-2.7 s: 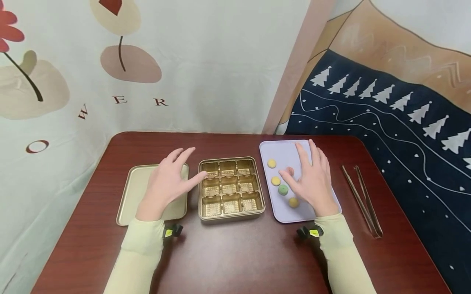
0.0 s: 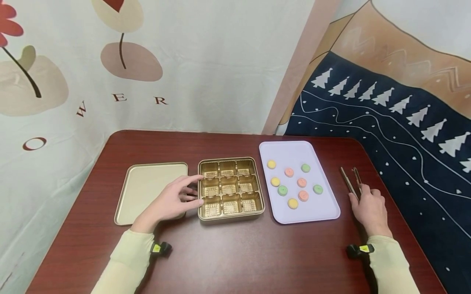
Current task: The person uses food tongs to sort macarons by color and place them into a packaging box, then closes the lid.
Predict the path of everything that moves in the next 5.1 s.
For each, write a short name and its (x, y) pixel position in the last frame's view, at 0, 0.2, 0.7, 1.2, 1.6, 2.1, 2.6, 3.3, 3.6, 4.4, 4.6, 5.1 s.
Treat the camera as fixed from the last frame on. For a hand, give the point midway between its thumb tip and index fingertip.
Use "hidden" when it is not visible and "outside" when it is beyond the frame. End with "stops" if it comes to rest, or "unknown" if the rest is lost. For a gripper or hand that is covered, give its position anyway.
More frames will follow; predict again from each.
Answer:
metal food tongs: (364, 200) (363, 199) (365, 199) (368, 198) (361, 198) (351, 202) (348, 205) (344, 209) (344, 210) (344, 210) (346, 208) (352, 201)
green macaron: (318, 189) (318, 189) (318, 189) (318, 189) (318, 189) (318, 189) (318, 189) (318, 189) (317, 188) (318, 187) (319, 184) (325, 175)
right hand: (352, 191) (350, 195) (354, 197) (356, 195) (350, 200) (341, 200) (337, 203) (334, 208) (333, 208) (333, 208) (335, 206) (341, 199)

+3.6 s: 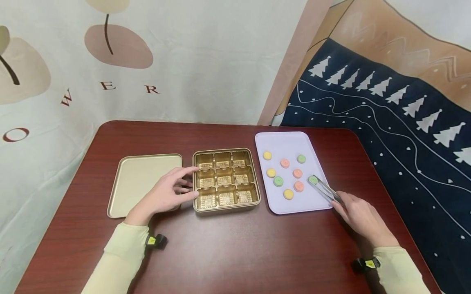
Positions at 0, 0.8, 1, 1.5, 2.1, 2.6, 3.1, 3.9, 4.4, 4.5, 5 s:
metal food tongs: (340, 202) (340, 201) (342, 200) (348, 192) (324, 187) (290, 189) (256, 200) (248, 201) (265, 196) (271, 194) (309, 188)
green macaron: (313, 180) (313, 179) (315, 176) (321, 167) (293, 164) (254, 172) (219, 193) (208, 203) stops
right hand: (328, 199) (328, 199) (330, 197) (336, 190) (311, 187) (274, 187) (243, 198) (237, 199) (253, 195) (260, 193) (295, 188)

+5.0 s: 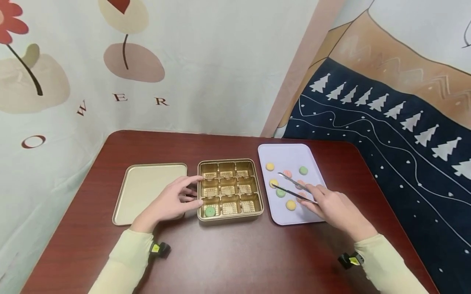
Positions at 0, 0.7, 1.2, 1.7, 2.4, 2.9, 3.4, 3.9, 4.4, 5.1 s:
metal food tongs: (311, 198) (331, 191) (331, 191) (330, 191) (329, 190) (330, 191) (328, 186) (320, 183) (293, 180) (258, 187)
green macaron: (303, 171) (303, 171) (303, 169) (303, 171) (302, 171) (303, 171) (299, 166) (290, 163) (261, 165) (224, 181)
right hand: (297, 197) (320, 190) (320, 189) (317, 188) (316, 188) (316, 187) (314, 183) (305, 182) (279, 180) (246, 188)

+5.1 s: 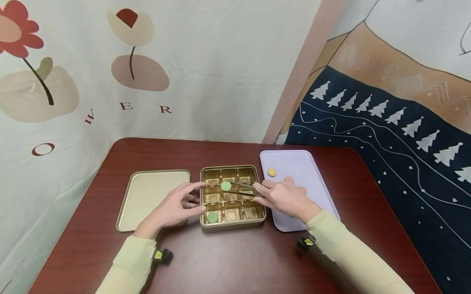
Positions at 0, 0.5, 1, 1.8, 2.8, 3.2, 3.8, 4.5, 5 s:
metal food tongs: (260, 192) (249, 194) (249, 193) (263, 189) (314, 190) (321, 196) (318, 205) stops
green macaron: (226, 186) (213, 191) (213, 199) stops
right hand: (248, 193) (237, 196) (237, 194) (252, 191) (300, 191) (307, 197) (307, 207) stops

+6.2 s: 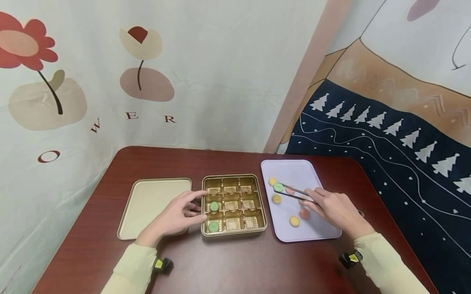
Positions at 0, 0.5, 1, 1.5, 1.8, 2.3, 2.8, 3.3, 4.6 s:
metal food tongs: (313, 198) (306, 195) (281, 188) (254, 184) (250, 183) (250, 183) (253, 183) (269, 188) (315, 209)
green macaron: (278, 188) (271, 184) (248, 180) (220, 183) (216, 183) (214, 191) stops
right hand: (299, 201) (291, 197) (267, 190) (242, 188) (238, 188) (238, 187) (240, 186) (256, 189) (299, 209)

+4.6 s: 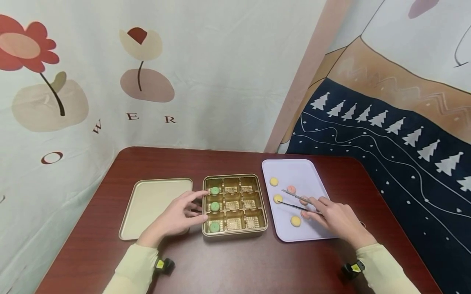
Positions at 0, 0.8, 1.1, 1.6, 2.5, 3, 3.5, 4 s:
metal food tongs: (316, 208) (312, 209) (311, 209) (310, 209) (312, 200) (306, 194) (288, 203) (274, 215)
yellow macaron: (277, 198) (277, 198) (277, 198) (278, 200) (277, 188) (271, 181) (253, 196) (238, 213)
right hand: (300, 209) (297, 209) (296, 209) (295, 208) (297, 201) (291, 195) (274, 206) (261, 218)

